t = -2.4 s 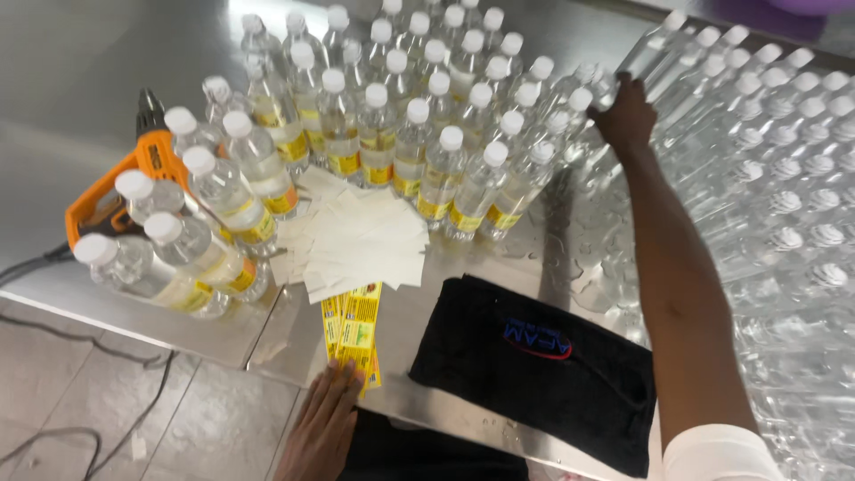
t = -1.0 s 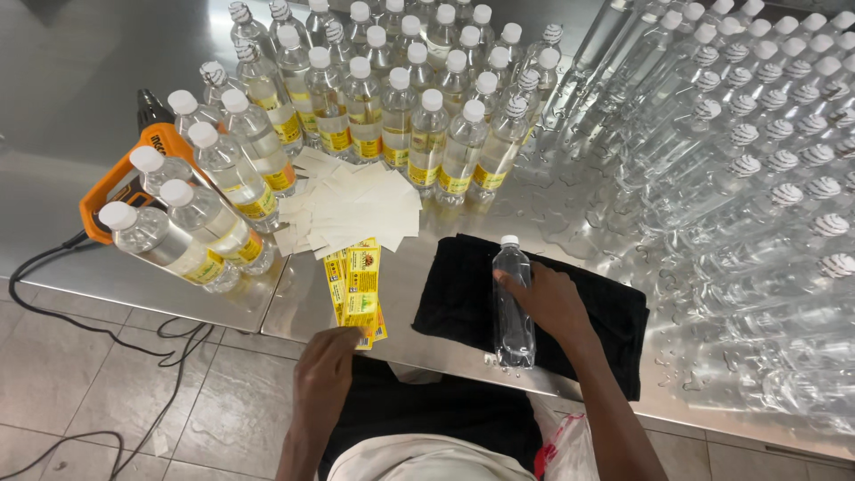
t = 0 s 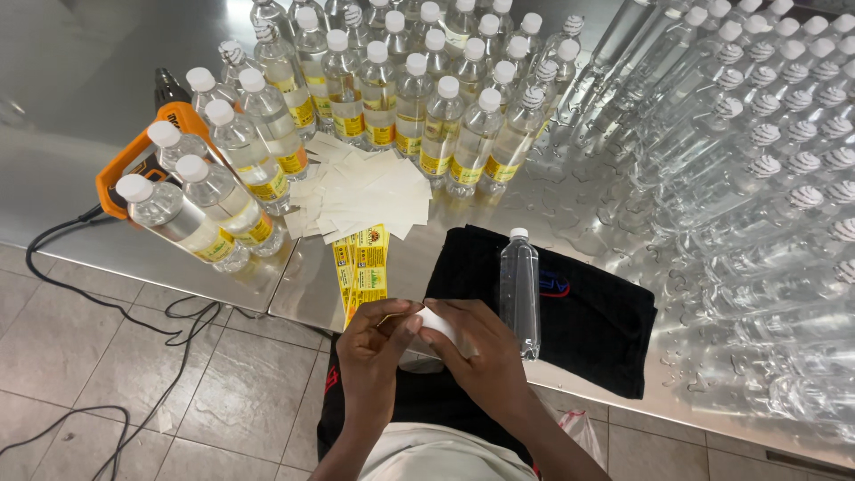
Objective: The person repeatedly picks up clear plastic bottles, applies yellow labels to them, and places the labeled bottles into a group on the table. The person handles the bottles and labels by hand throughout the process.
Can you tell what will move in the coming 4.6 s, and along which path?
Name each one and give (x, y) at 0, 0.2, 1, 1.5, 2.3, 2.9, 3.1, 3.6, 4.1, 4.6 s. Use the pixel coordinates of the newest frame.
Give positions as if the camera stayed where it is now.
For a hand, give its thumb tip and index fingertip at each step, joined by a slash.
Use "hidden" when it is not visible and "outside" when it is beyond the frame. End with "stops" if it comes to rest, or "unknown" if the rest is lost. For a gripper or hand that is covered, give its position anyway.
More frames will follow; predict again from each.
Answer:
yellow label: (436, 325) (444, 337) (419, 332) (447, 326) (458, 335) (554, 224) (471, 282) (512, 317) (529, 324) (526, 322)
white backing paper strip: hidden hidden (420, 331) (443, 326) (427, 311) (384, 196) (387, 192) hidden hidden hidden
left hand: (419, 322)/(408, 308) (431, 326)/(423, 312) (415, 305)/(403, 287) (431, 321)/(422, 308) (411, 300)/(416, 275) (348, 199)/(346, 196) (425, 268)/(467, 269) (475, 303)/(481, 305) (493, 317)/(486, 315) (488, 314)/(483, 317)
right hand: (426, 333)/(429, 305) (438, 326)/(436, 315) (496, 328)/(484, 319) (482, 316)/(476, 314) (471, 323)/(468, 326) (582, 258)/(570, 253) (521, 325)/(483, 326) (601, 354)/(579, 316) (578, 332)/(570, 330) (569, 322)/(563, 325)

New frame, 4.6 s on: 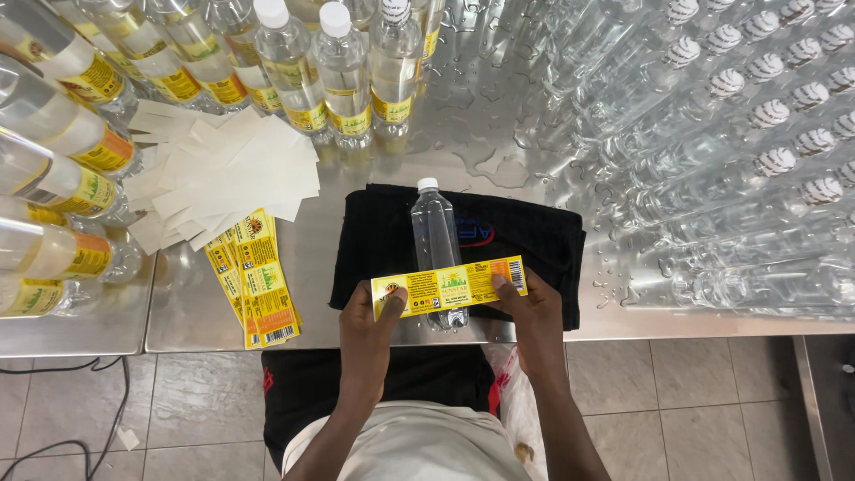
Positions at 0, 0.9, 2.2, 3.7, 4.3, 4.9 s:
clear plastic bottle with white cap: (437, 251) (437, 251) (437, 251) (423, 251) (391, 295) (385, 324)
yellow label: (449, 287) (450, 290) (452, 290) (446, 314) (442, 333) (442, 339)
left hand: (404, 291)/(401, 293) (409, 292)/(402, 292) (411, 293)/(401, 295) (406, 340)/(367, 326) (376, 334)/(343, 252) (418, 349)/(364, 277)
right hand: (493, 278)/(489, 279) (492, 278)/(488, 280) (489, 281)/(491, 283) (465, 356)/(513, 251) (444, 387)/(497, 270) (403, 380)/(433, 288)

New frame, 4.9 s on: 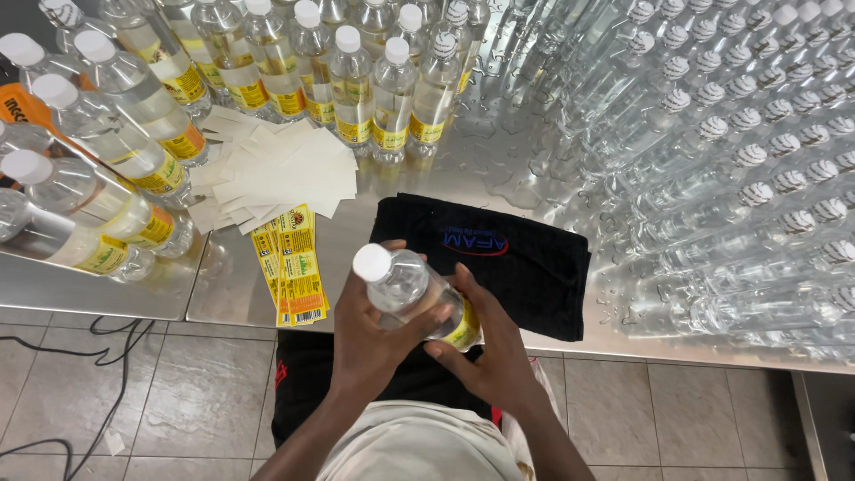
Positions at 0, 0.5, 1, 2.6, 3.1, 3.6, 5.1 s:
clear plastic bottle with white cap: (417, 297) (513, 250) (485, 374) (480, 58) stops
yellow label: (461, 325) (459, 273) (478, 307) (470, 89) stops
clear plastic bottle with white cap: hidden hidden hidden hidden outside outside (458, 258)
yellow label: hidden hidden hidden (298, 270) (298, 270) (298, 270) (334, 260)
left hand: (448, 311)/(405, 250) (448, 318)/(434, 264) (479, 335)/(470, 306) (291, 301)/(283, 279) unknown
right hand: (428, 349)/(460, 270) (489, 286)/(492, 241) (480, 355)/(494, 340) (459, 91)/(482, 60) outside outside (423, 233)/(436, 201)

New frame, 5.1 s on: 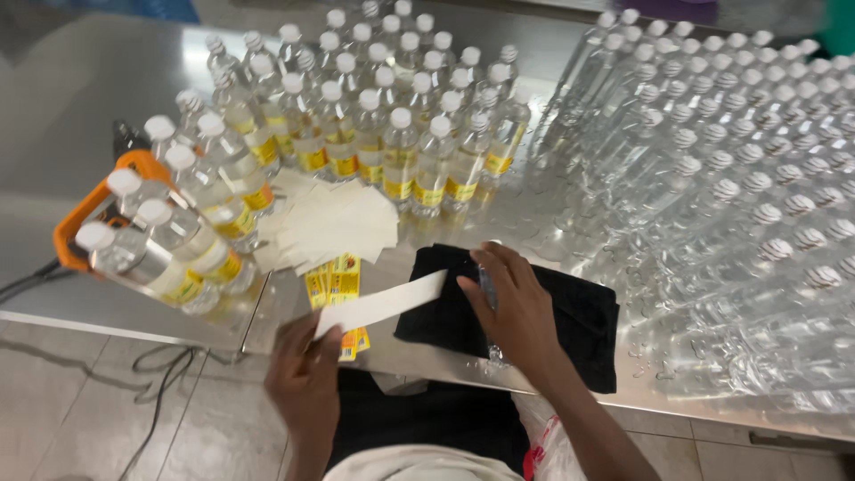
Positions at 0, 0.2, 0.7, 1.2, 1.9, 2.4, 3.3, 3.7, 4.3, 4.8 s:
yellow label: (381, 305) (416, 313) (433, 335) (433, 337) (442, 340) (450, 324) (530, 262) (477, 258) (488, 334) (507, 336)
white backing paper strip: (381, 305) (414, 314) (432, 335) (433, 335) (439, 331) (448, 317) (350, 221) (353, 218) hidden hidden
left hand: (335, 332)/(320, 315) (390, 327)/(384, 306) (413, 334)/(412, 316) (407, 327)/(407, 309) (441, 324)/(420, 289) (454, 370)/(445, 324) (306, 220)/(308, 218) (380, 272)/(423, 278) (447, 320)/(448, 322) (474, 324)/(472, 325)
right hand: (463, 282)/(474, 254) (417, 331)/(417, 307) (421, 342)/(423, 316) (480, 325)/(479, 322) (469, 322)/(466, 324) (467, 332)/(463, 328) (600, 280)/(594, 270) (501, 301)/(478, 295) (589, 332)/(558, 314) (557, 327)/(551, 333)

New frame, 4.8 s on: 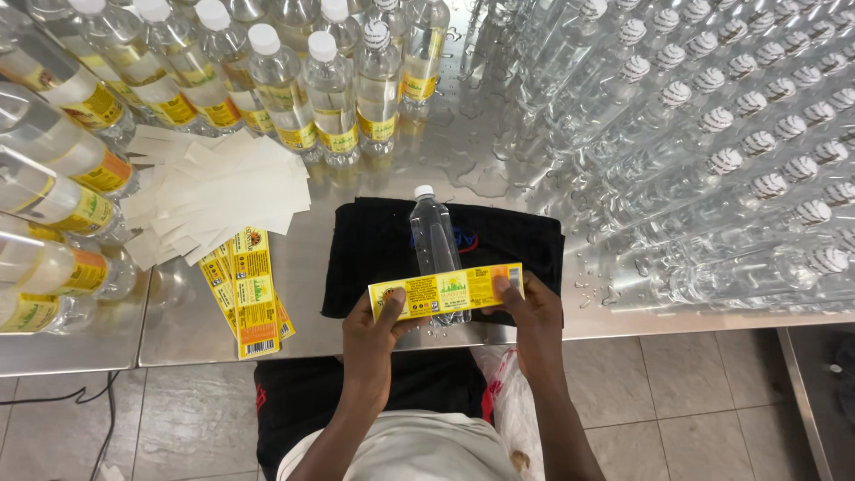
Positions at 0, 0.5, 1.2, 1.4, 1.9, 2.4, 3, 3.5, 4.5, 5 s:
clear plastic bottle with white cap: (437, 254) (437, 254) (437, 254) (437, 254) (437, 254) (437, 254) (437, 254) (437, 254) (309, 329) (300, 365)
yellow label: (446, 291) (445, 285) (446, 286) (446, 286) (446, 287) (446, 287) (449, 288) (451, 288) (386, 342) (339, 408)
left hand: (403, 293)/(404, 289) (415, 287)/(409, 289) (417, 288)/(394, 272) (416, 289)/(393, 270) (415, 290)/(394, 271) (417, 290)/(394, 270) (427, 293)/(405, 275) (431, 291)/(414, 274) (294, 360)/(252, 261) (294, 433)/(217, 359)
right hand: (497, 278)/(492, 283) (483, 276)/(481, 273) (482, 272)/(485, 270) (482, 272)/(485, 269) (483, 274)/(485, 270) (480, 274)/(485, 272) (472, 279)/(481, 285) (476, 283)/(484, 284) (398, 389)/(440, 262) (334, 391)/(337, 302)

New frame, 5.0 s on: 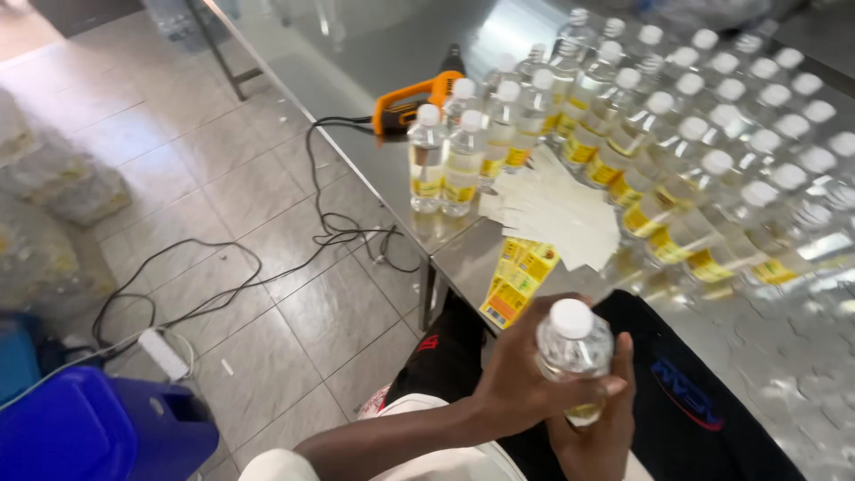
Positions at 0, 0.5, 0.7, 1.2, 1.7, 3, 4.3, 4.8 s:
clear plastic bottle with white cap: (576, 358) (646, 371) (699, 386) (645, 467) (614, 461) (788, 271) (842, 196) (838, 201)
yellow label: (583, 409) (541, 343) (599, 339) (634, 375) (635, 391) (770, 277) (835, 209) (845, 214)
yellow-labeled bottle with white cap: (705, 237) (705, 237) (705, 237) (705, 237) (705, 237) (705, 237) (718, 223) (723, 226)
yellow-labeled bottle with striped cap: (755, 256) (755, 256) (755, 256) (755, 256) (755, 256) (755, 256) (809, 193) (805, 199)
yellow-labeled bottle with white cap: (673, 209) (673, 209) (673, 209) (673, 209) (673, 209) (673, 209) (688, 192) (686, 201)
left hand: (613, 387)/(584, 306) (656, 425)/(647, 314) (594, 434)/(613, 401) (587, 441)/(598, 395) (612, 438)/(615, 404) (516, 336)/(518, 307) (710, 253)/(663, 184) (699, 263)/(648, 191)
right hand: (545, 397)/(621, 350) (690, 425)/(654, 317) (645, 386)/(647, 347) (583, 443)/(645, 419) (571, 448)/(614, 440) (698, 271)/(829, 287) (723, 212)/(826, 191) outside

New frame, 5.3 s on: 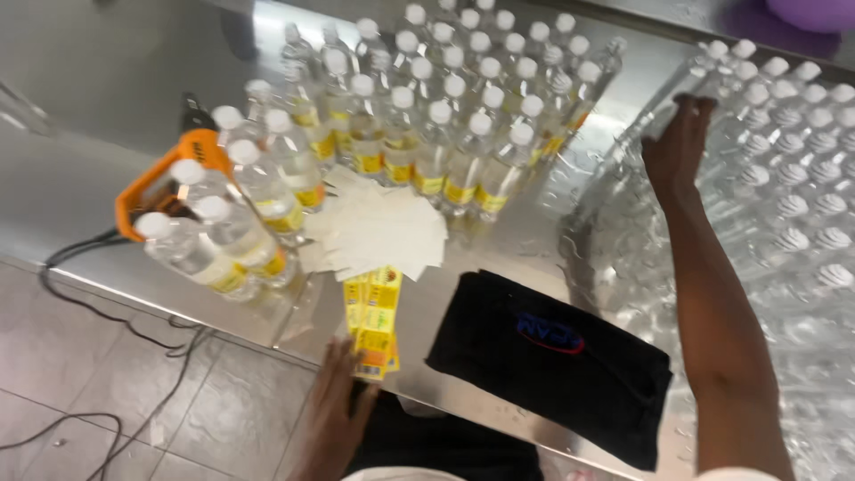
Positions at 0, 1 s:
clear plastic bottle with white cap: (648, 154) (535, 348)
left hand: (374, 390)/(356, 350) (368, 388)/(373, 371)
right hand: (641, 142)/(675, 101) (524, 308)/(549, 275)

